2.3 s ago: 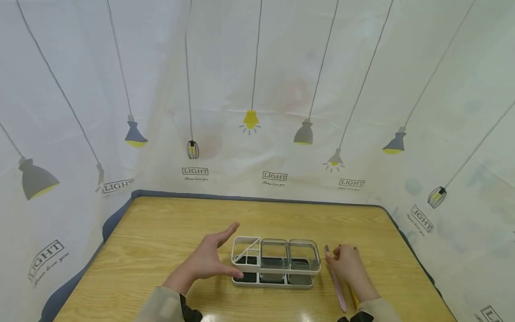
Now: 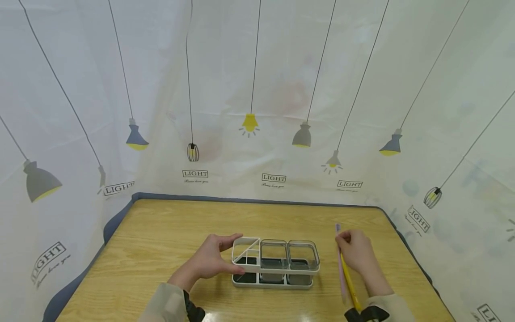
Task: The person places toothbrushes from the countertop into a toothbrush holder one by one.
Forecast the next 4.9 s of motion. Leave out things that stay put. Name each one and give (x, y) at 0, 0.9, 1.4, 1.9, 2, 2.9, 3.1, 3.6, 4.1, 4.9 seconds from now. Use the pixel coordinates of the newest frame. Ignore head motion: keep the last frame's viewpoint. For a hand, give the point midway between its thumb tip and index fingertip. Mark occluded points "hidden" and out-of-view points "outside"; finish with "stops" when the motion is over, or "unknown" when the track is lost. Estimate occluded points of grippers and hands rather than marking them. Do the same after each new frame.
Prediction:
pink toothbrush: (340, 261) (333, 236) (322, 227) (307, 219) (299, 218) (260, 228) (257, 231) (251, 245) (249, 250) (248, 252)
right hand: (334, 234) (332, 214) (324, 206) (310, 202) (303, 202) (264, 213) (260, 216) (252, 230) (250, 236) (250, 238)

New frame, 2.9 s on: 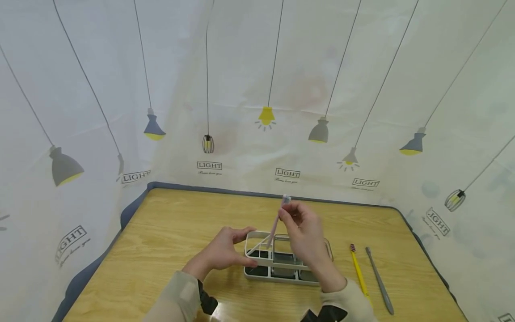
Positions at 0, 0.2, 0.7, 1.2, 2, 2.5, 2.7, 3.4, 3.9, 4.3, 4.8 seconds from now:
pink toothbrush: (275, 224) (272, 226) (265, 240) (262, 244) stops
right hand: (279, 209) (275, 211) (267, 224) (264, 231) (264, 232) (307, 222) (329, 220) (350, 240) (351, 252) (353, 253) (357, 240)

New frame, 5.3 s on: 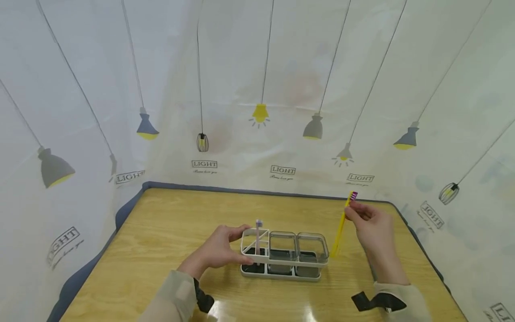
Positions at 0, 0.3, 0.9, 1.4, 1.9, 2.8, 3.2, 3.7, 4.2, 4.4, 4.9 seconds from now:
yellow toothbrush: (342, 224) (312, 214) (276, 216) (266, 230) (265, 239) stops
right hand: (342, 204) (314, 195) (279, 200) (268, 215) (266, 226) (271, 228) (295, 221) (348, 216) (365, 240) (364, 245) (363, 246)

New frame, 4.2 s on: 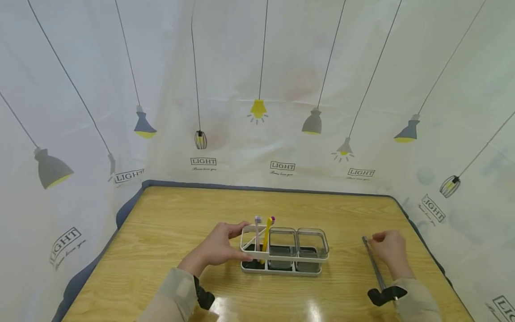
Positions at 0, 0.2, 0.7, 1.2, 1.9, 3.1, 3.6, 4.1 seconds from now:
gray toothbrush: (376, 267) (376, 268) (376, 268) (376, 257) (345, 218) (270, 217) (262, 224) (259, 236)
right hand: (365, 235) (364, 240) (363, 241) (364, 227) (344, 195) (277, 197) (270, 203) (262, 217)

